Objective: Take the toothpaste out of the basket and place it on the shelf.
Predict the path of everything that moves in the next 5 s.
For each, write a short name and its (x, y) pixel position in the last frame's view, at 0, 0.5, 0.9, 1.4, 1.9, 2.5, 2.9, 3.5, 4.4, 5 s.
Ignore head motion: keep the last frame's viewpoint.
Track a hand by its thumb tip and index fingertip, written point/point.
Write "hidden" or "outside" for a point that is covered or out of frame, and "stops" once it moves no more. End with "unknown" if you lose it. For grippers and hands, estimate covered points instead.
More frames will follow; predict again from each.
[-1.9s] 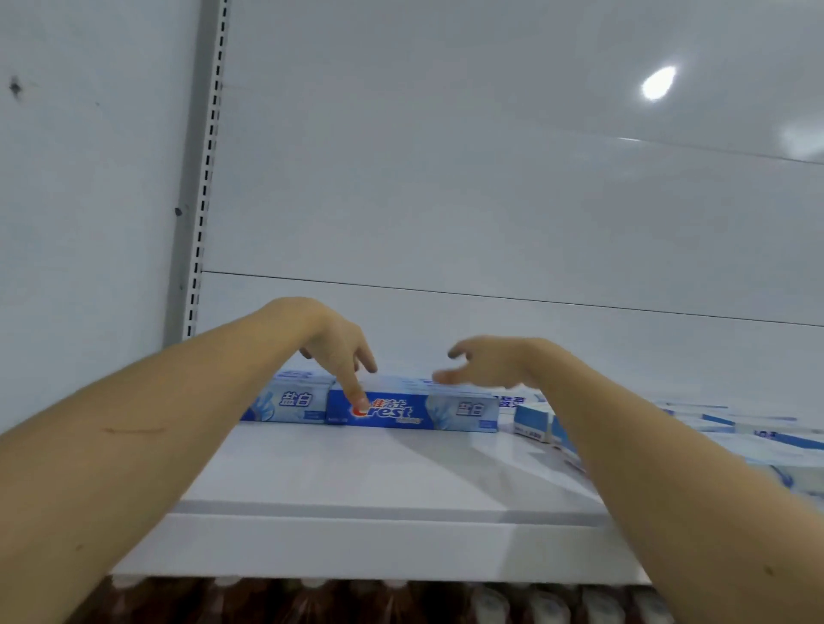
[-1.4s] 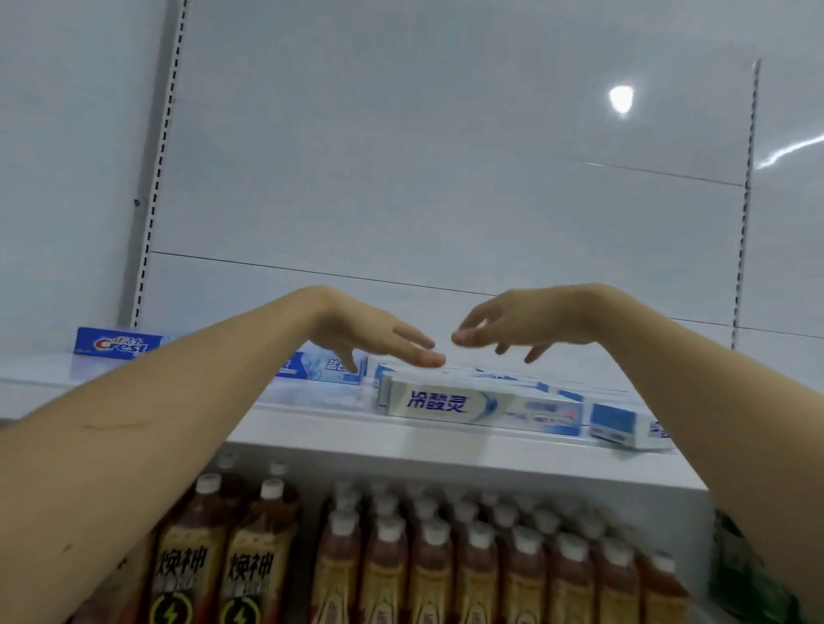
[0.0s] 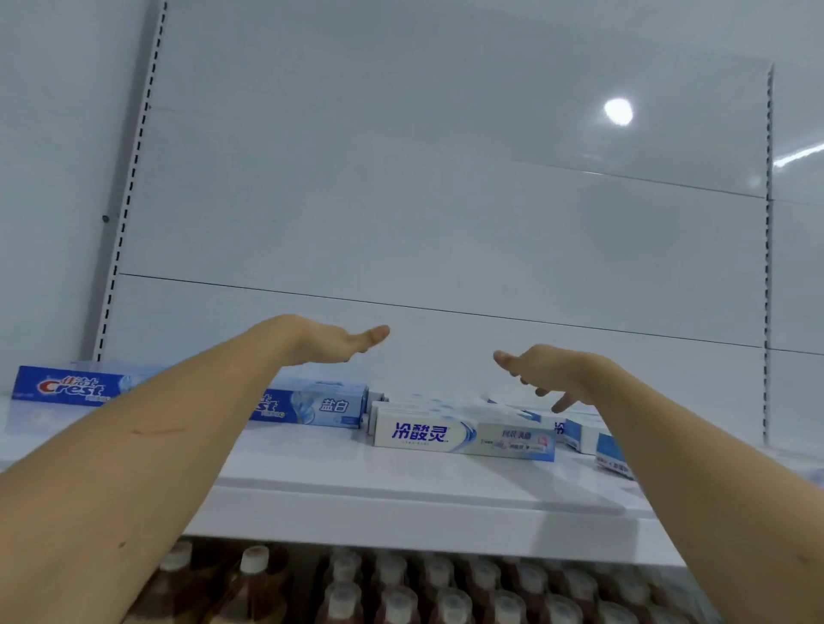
white and blue toothpaste box: (618, 455) (618, 455) (618, 455) (618, 455) (618, 455) (618, 455) (618, 455) (618, 455) (654, 451) (652, 446)
white and blue toothpaste box: (463, 432) (463, 432) (463, 432) (463, 432) (463, 432) (450, 432) (451, 436) (484, 437) stops
left hand: (395, 325)/(366, 347) (403, 371)/(354, 387) (397, 384)/(359, 385) (385, 378)/(355, 381) (375, 295)/(360, 319) (379, 361)/(373, 397) (385, 380)/(392, 406) (485, 336)/(455, 334) (648, 455)/(603, 416) (574, 387)/(499, 404)
right hand: (485, 354)/(509, 372) (468, 394)/(480, 390) (474, 382)/(485, 385) (467, 386)/(484, 400) (497, 349)/(506, 348) (507, 409)/(495, 412) (502, 411)/(499, 426) (617, 311)/(593, 313) (675, 463)/(678, 444) (677, 397)/(667, 422)

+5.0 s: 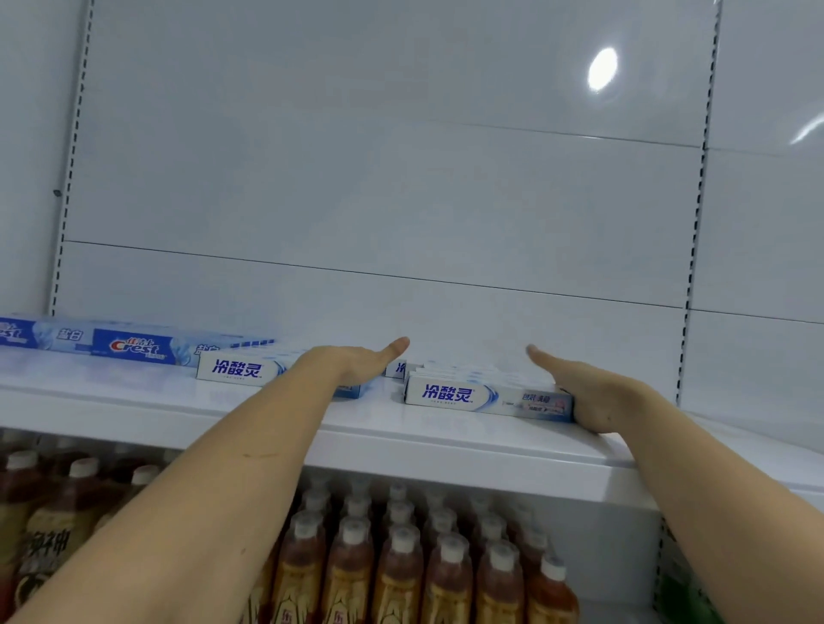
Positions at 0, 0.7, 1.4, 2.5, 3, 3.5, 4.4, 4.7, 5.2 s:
white and blue toothpaste box: (489, 395) (441, 392) stops
left hand: (409, 337)/(365, 355) (405, 354)/(372, 359) (413, 341)/(374, 362) (403, 342)/(367, 347) unknown
right hand: (513, 348)/(532, 376) (487, 355)/(493, 377) (508, 362)/(528, 375) (469, 349)/(490, 367) unknown

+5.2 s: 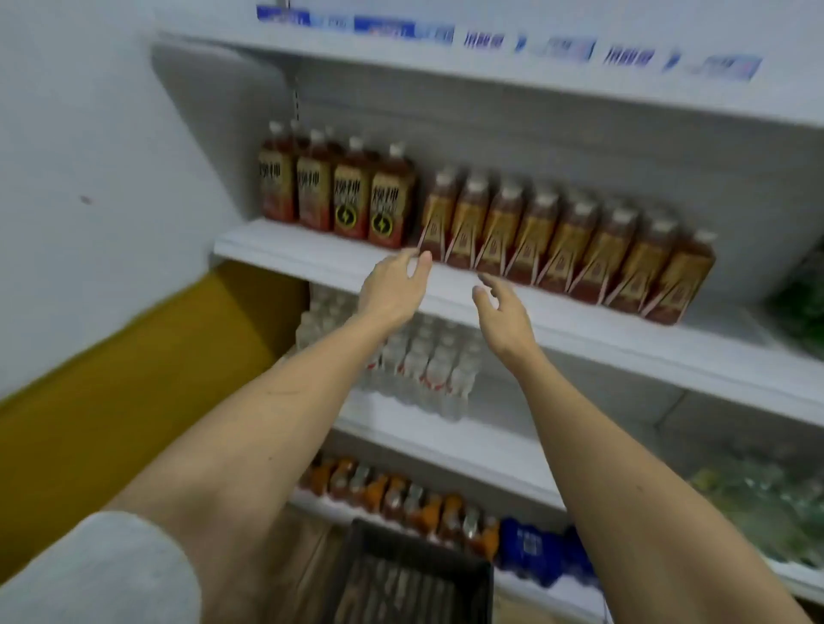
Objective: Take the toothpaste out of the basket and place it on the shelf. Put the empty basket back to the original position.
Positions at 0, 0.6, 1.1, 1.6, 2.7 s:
dark gray plastic basket: (409, 585) (409, 585) (409, 585) (409, 601) outside
left hand: (425, 259)/(417, 260) (382, 525)/(369, 536) (362, 579)/(349, 580) (337, 578)/(328, 577) outside
right hand: (475, 294)/(477, 282) (437, 542)/(440, 546) (421, 615)/(434, 608) outside (258, 565)/(257, 549)

